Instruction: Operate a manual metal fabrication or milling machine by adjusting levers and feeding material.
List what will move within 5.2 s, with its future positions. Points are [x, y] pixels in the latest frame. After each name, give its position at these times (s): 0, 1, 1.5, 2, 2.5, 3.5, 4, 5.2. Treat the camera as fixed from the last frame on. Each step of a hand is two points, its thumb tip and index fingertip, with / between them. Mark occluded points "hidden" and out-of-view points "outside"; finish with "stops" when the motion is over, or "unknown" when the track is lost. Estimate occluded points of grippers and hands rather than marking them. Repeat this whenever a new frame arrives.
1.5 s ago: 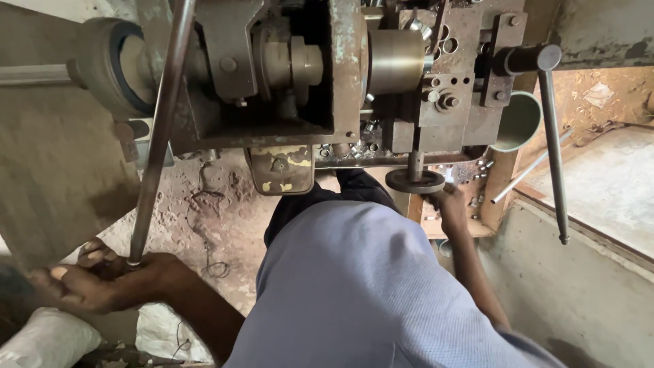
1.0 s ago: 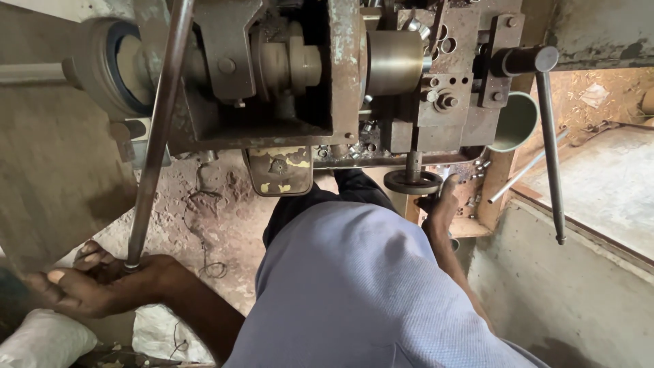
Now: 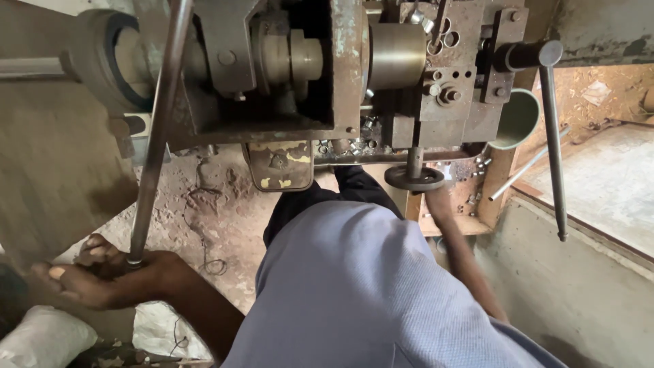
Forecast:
left hand: [110, 254]/[54, 269] [60, 282]/[21, 266] [76, 281]/[23, 270] [116, 272]/[50, 274] [117, 256]/[61, 268] [114, 270]/[26, 278] [84, 283]/[36, 267] [123, 257]/[75, 274]
right hand: [417, 182]/[412, 181] [400, 188]/[396, 181] [464, 174]/[431, 177] [439, 174]/[419, 183] [412, 197]/[408, 195] [411, 188]/[405, 185] [466, 174]/[434, 187] [401, 176]/[399, 173]

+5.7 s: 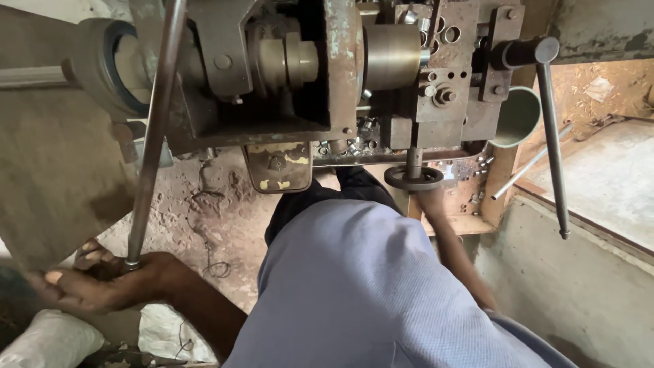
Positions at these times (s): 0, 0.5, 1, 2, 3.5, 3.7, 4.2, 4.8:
long steel lever: [155, 128] [156, 130] [158, 131] [159, 128] [164, 135] [164, 133] [175, 130] [162, 135]
left hand: [97, 268]/[44, 271] [94, 278]/[33, 276] [109, 279]/[40, 280] [113, 261]/[56, 283] [128, 266]/[51, 281] [117, 256]/[62, 281] [142, 259]/[83, 286] [94, 276]/[44, 271]
right hand: [415, 185]/[415, 177] [463, 176]/[429, 185] [463, 172]/[430, 179] [393, 190]/[388, 183] [416, 178]/[405, 184] [404, 182]/[401, 180] [404, 184]/[394, 174] [401, 188]/[400, 178]

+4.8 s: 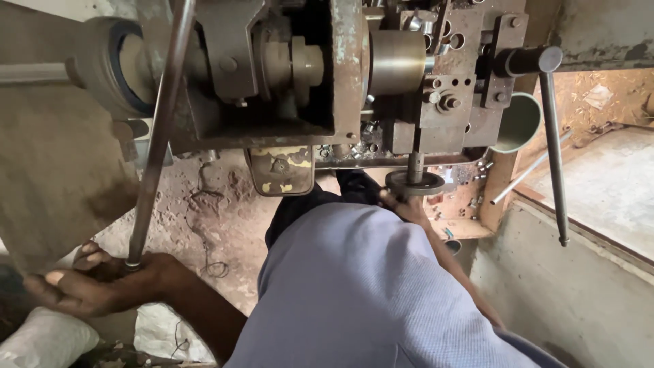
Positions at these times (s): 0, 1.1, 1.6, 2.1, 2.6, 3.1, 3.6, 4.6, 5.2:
long steel lever: [160, 129] [162, 129] [166, 126] [164, 131] [167, 135] [166, 134] [162, 125] [168, 116] [151, 126]
dark metal handwheel: [415, 182] [414, 180] [415, 179] [417, 182] [415, 184] [417, 184] [414, 180] [400, 173] [408, 182]
left hand: [89, 271]/[39, 264] [122, 260]/[53, 277] [119, 254]/[66, 275] [106, 271]/[38, 270] [102, 267]/[63, 262] [111, 261]/[62, 270] [107, 258]/[50, 273] [85, 305]/[84, 249] [82, 276]/[27, 307]
right hand: [400, 188]/[399, 178] [392, 187]/[397, 180] [384, 191]/[392, 185] [419, 192]/[414, 185] [457, 179]/[428, 180] [465, 175]/[435, 192] [390, 184]/[392, 179] [385, 185]/[377, 173] [376, 194]/[379, 191]

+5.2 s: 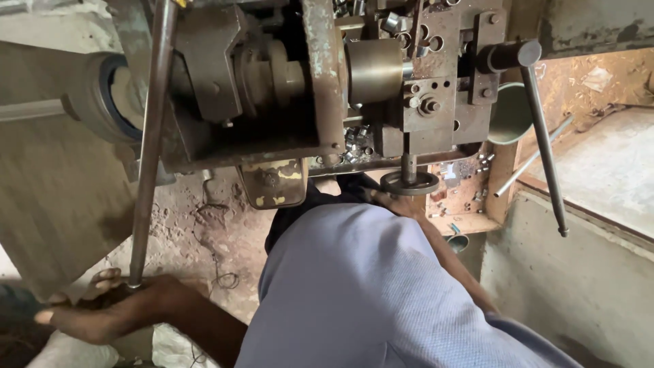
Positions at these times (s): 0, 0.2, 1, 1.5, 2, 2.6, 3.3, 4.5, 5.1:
long steel lever: [150, 146] [152, 146] [158, 154] [158, 150] [155, 147] [172, 147] [158, 153] [161, 146] [165, 148]
left hand: [93, 294]/[44, 326] [86, 310]/[58, 301] [61, 302]/[93, 281] [63, 300]/[105, 283] [63, 295]/[100, 276] [126, 279]/[111, 275] [68, 305]/[97, 279] [70, 298]/[98, 271] [127, 275]/[107, 280]
right hand: [377, 196]/[380, 193] [413, 202]/[407, 209] [458, 179]/[427, 194] [462, 174]/[436, 197] [389, 182]/[394, 180] [405, 189]/[395, 181] [409, 192]/[403, 189] [393, 184]/[397, 183] [402, 191]/[390, 182]

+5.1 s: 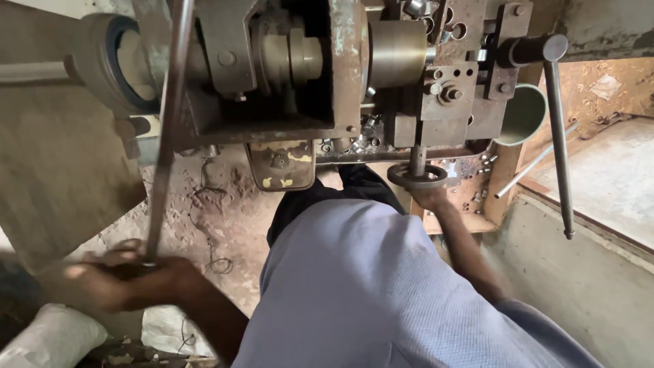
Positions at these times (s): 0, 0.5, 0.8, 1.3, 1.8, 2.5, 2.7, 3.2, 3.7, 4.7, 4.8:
left hand: [124, 254]/[103, 258] [59, 283]/[94, 260] [67, 287]/[90, 258] [69, 285]/[93, 258] [68, 278]/[103, 254] [116, 262]/[84, 271] [93, 269]/[72, 267] [101, 268]/[66, 272] [81, 280]/[88, 257] [114, 267]/[107, 255] [64, 283]/[89, 255]
right hand: [403, 186]/[393, 176] [397, 185]/[397, 176] [451, 177]/[426, 179] [469, 173]/[437, 189] [403, 180]/[402, 180] [385, 190]/[387, 186] [427, 195]/[421, 190] [456, 174]/[429, 175] [467, 172]/[437, 188] [400, 181]/[396, 179] [387, 184]/[395, 188]

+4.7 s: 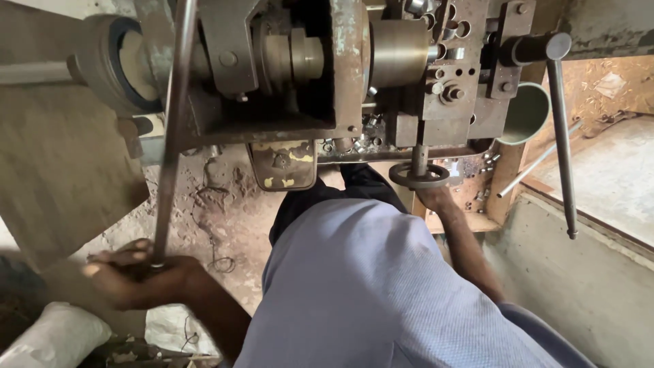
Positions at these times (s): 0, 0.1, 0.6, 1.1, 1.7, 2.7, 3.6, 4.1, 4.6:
left hand: [114, 265]/[107, 254] [64, 282]/[89, 254] [70, 286]/[92, 255] [111, 260]/[79, 272] [86, 276]/[103, 252] [86, 278]/[102, 255] [87, 287]/[117, 262] [98, 278]/[100, 260] [131, 264]/[102, 265]
right hand: [401, 180]/[397, 178] [387, 184]/[396, 187] [404, 193]/[405, 181] [469, 173]/[439, 189] [391, 191]/[392, 182] [428, 189]/[422, 187] [471, 173]/[440, 189] [399, 186]/[399, 175] [397, 184]/[400, 185]

